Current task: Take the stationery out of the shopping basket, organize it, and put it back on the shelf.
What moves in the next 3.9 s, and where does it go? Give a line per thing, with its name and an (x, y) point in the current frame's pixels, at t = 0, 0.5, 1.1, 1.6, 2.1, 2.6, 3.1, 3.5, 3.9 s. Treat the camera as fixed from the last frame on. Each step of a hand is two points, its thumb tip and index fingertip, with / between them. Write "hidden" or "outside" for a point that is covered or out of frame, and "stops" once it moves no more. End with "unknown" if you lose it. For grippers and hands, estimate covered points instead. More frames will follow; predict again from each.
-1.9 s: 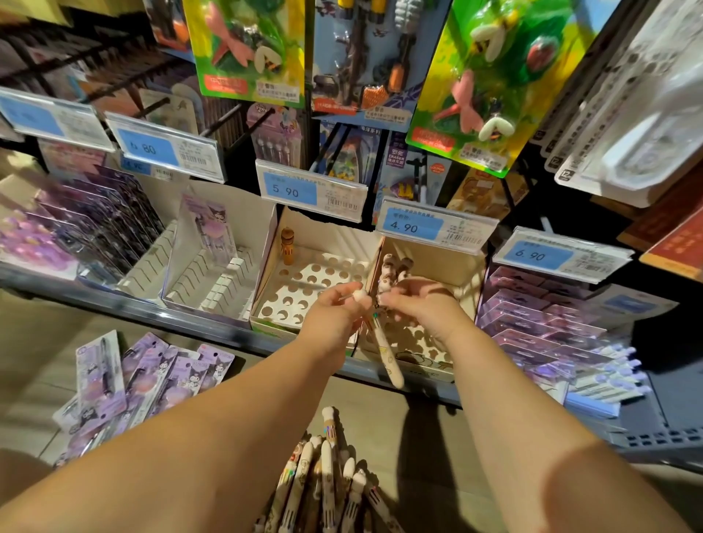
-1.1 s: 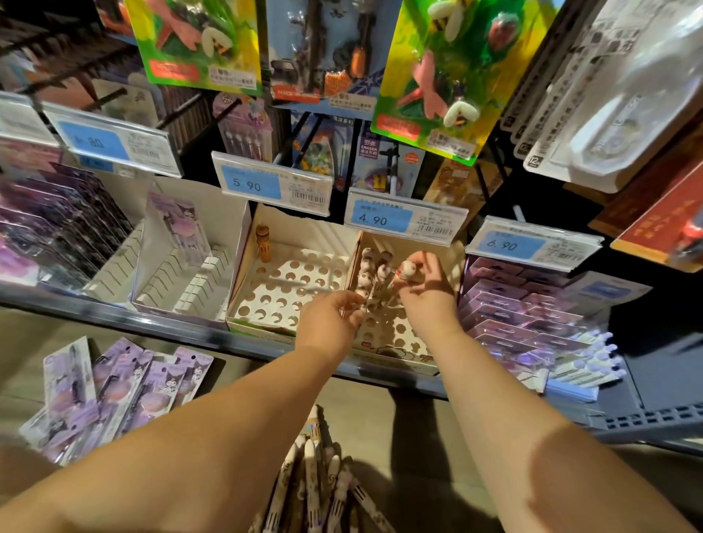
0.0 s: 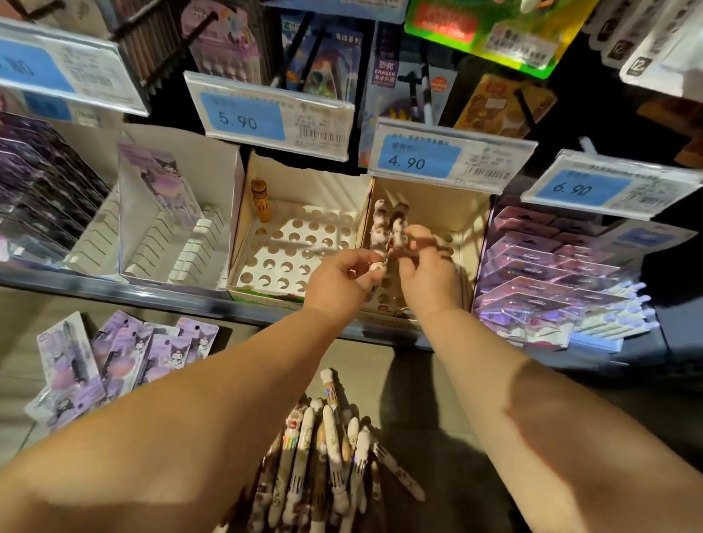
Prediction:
bunch of white and brown pens: (354, 456) (354, 456) (354, 456) (354, 456) (354, 456) (351, 456) (341, 457) (340, 453) (340, 441)
left hand: (381, 268)/(384, 259) (359, 315)/(347, 308) (337, 431)/(337, 400) (333, 422)/(335, 409) (336, 409)/(340, 396) (327, 400)/(330, 390) (335, 410)/(329, 400) (338, 408)/(321, 394) (338, 397)/(326, 397)
right hand: (405, 253)/(411, 228) (387, 331)/(392, 325) (374, 489)/(382, 455) (381, 488)/(390, 468) (396, 438)/(403, 444) (341, 447)/(366, 427) (324, 463)/(352, 422) (322, 461)/(344, 419) (328, 445)/(346, 409)

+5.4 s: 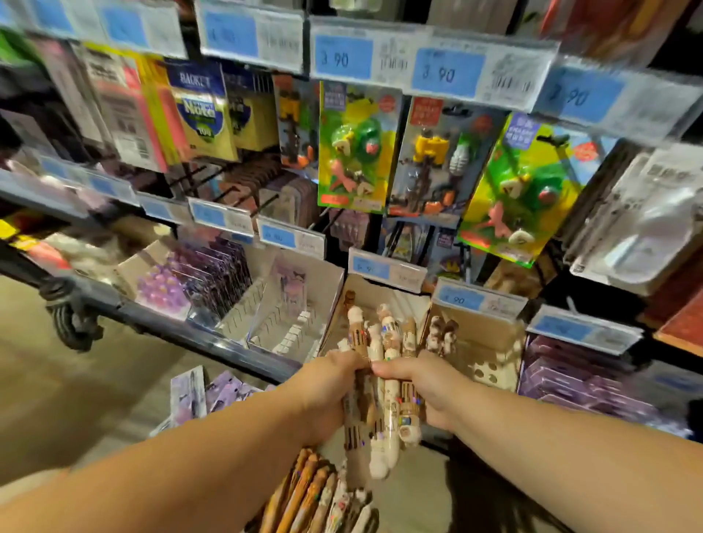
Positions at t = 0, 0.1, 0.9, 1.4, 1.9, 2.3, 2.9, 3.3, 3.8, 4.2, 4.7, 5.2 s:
bunch of white and brown pens: (380, 390) (388, 382) (390, 408) (394, 415) (394, 406) (389, 393) (391, 396) (385, 390) (388, 403) (409, 412) (392, 397) (389, 395)
brown multicolor pen: hidden hidden hidden hidden hidden hidden (432, 399) (427, 395) (515, 419) (489, 401) (460, 369) (449, 353)
cream multicolor pen: hidden hidden hidden hidden hidden hidden (390, 369) (384, 368) (399, 386) (413, 397) (401, 393) (399, 391)
brown multicolor pen: hidden hidden (367, 378) (373, 376) (376, 368) (364, 356) (364, 352) (358, 350) (375, 364) (391, 382) (380, 374) (380, 374)
left hand: (363, 367)/(384, 373) (369, 359)/(394, 358) (399, 364)/(407, 355) (414, 387)/(416, 371) (416, 390)/(415, 362) (405, 364)/(419, 349) (405, 357)/(415, 361) (405, 362)/(406, 351) (411, 370)/(413, 368) (428, 384)/(426, 386) (409, 378)/(412, 385) (408, 377)/(403, 371)
right hand: (368, 376)/(364, 363) (380, 365)/(371, 355) (387, 337)/(370, 354) (398, 329)/(364, 349) (402, 351)/(380, 356) (395, 345)/(388, 347) (385, 346)/(367, 373) (390, 330)/(373, 362) (474, 387)/(478, 411) (509, 420)/(500, 419) (459, 361)/(466, 374) (441, 359)/(453, 348)

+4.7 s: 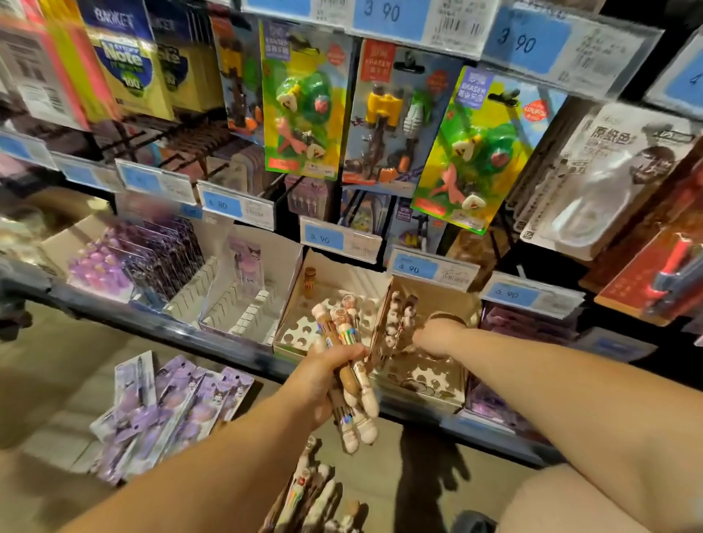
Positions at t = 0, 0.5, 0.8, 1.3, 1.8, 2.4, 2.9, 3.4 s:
bunch of white and brown pens: (346, 371) (345, 371) (345, 371) (362, 388) (363, 396) (350, 390) (350, 391) (367, 406)
brown multicolor pen: (417, 343) (408, 328) (404, 324) hidden hidden hidden hidden hidden
white multicolor pen: hidden hidden hidden (382, 346) (399, 379) (407, 348) (398, 352) hidden
cream multicolor pen: (357, 367) (355, 366) (356, 365) (371, 382) (379, 389) (363, 386) (364, 386) (385, 402)
brown multicolor pen: (336, 349) (336, 350) (337, 349) (355, 363) (359, 367) (343, 368) (346, 367) (367, 380)
left hand: (364, 352)/(368, 359) (364, 351)/(361, 347) (366, 351)/(362, 347) (387, 369)/(392, 369) (386, 377)/(387, 384) (368, 376)/(363, 385) (373, 374)/(368, 382) (394, 392)/(387, 394)
right hand: (416, 335)/(423, 347) (399, 334)/(411, 323) (399, 336)/(408, 322) (375, 309)/(377, 318) (379, 328)/(385, 329) (404, 333)/(411, 315) (396, 338)/(397, 332) (371, 343)/(378, 346)

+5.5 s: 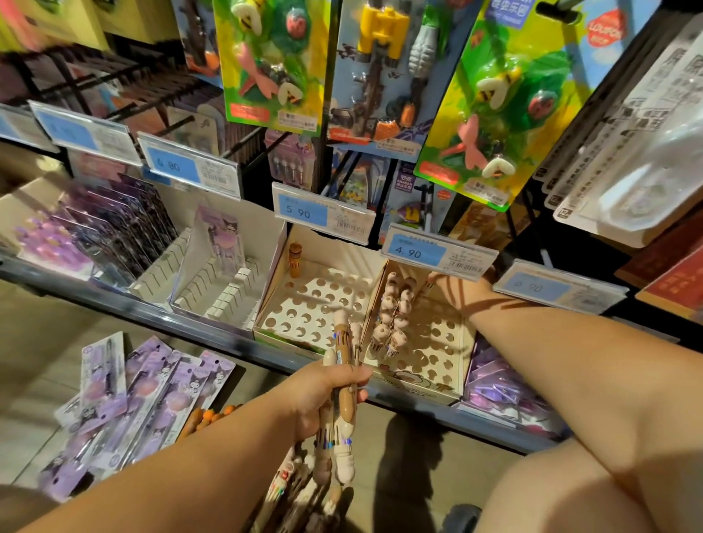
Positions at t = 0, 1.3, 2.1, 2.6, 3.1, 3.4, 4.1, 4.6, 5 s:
bunch of white and brown pens: (342, 396) (353, 402) (361, 422) (353, 411) (350, 408) (353, 408) (367, 436) (361, 440) (361, 432)
cream multicolor pen: hidden (396, 314) (443, 325) (434, 315) (425, 305) stops
brown multicolor pen: (345, 368) (360, 372) (370, 388) (361, 379) (359, 375) (363, 374) (389, 380) (433, 317) (429, 313)
left hand: (375, 376)/(369, 381) (386, 386)/(386, 384) (396, 397)/(386, 401) (385, 375)/(368, 389) (384, 372)/(368, 386) (386, 371)/(371, 384) (412, 381)/(398, 398) (401, 374)/(384, 400) (395, 369)/(376, 395)

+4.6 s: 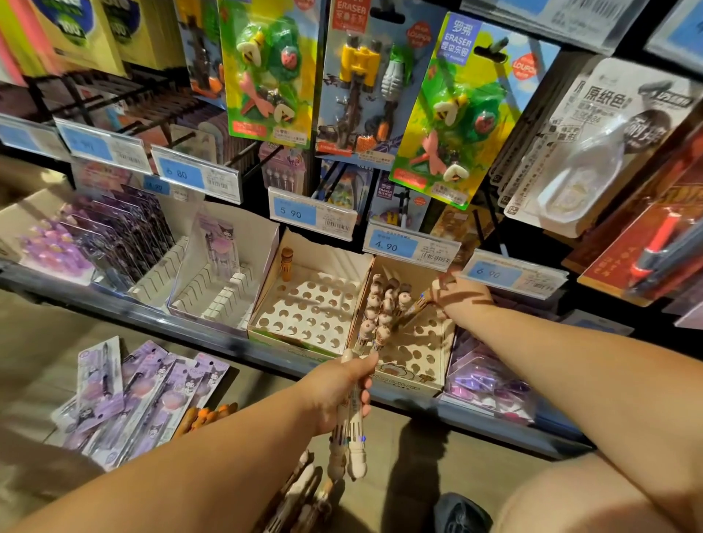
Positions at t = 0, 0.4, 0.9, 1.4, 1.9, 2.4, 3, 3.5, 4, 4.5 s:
bunch of white and brown pens: (348, 418) (348, 411) (351, 408) (354, 363) (357, 335) (384, 354) hidden hidden hidden hidden
white multicolor pen: hidden hidden hidden (363, 361) (366, 328) (396, 340) (420, 321) (404, 317) (401, 321) (399, 325)
white multicolor pen: hidden hidden hidden (354, 374) (360, 341) (382, 366) (361, 335) (363, 334) (381, 334) (410, 329)
left hand: (384, 358)/(369, 381) (378, 354)/(361, 378) (377, 349)/(364, 369) (342, 299)/(354, 322) (345, 306)/(350, 316) (373, 362)/(371, 362) (350, 355)/(354, 360) (352, 354)/(357, 357) (372, 349)/(379, 349) (365, 333)/(370, 313)
right hand: (437, 288)/(434, 293) (419, 300)/(416, 289) (418, 310)/(410, 308) (361, 336)/(362, 349) (370, 337)/(370, 331) (400, 347)/(397, 336) (419, 318)/(424, 306) (398, 317)/(397, 306) (395, 312)/(395, 301) (424, 307)/(436, 296)

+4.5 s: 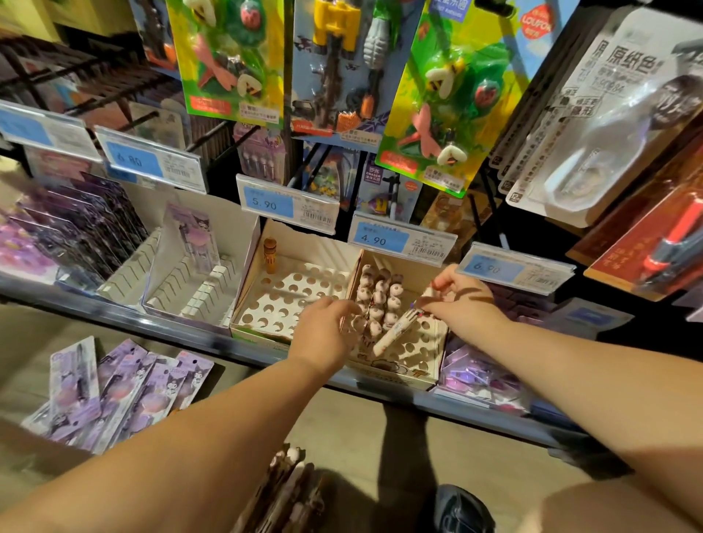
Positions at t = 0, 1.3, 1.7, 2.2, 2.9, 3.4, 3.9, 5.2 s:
white multicolor pen: (402, 324) (387, 339) (387, 339) (387, 339) (387, 339) (387, 339) (387, 339) hidden
small bunch of white and brown pens: (286, 495) (286, 495) (286, 495) (264, 515) (286, 499) (299, 489) (303, 470) (147, 303)
left hand: (355, 330)/(359, 308) (320, 349)/(328, 334) (275, 424)/(279, 408) (254, 499)/(271, 430) (279, 499)/(283, 439) (288, 475)/(297, 431) (297, 457)/(292, 426) (215, 304)/(216, 272)
right hand: (417, 301)/(429, 289) (388, 381)/(378, 352) (305, 485)/(329, 504) (266, 496)/(290, 516) (274, 490)/(312, 477) (291, 485)/(306, 463) (301, 468)/(312, 449) (178, 237)/(151, 262)

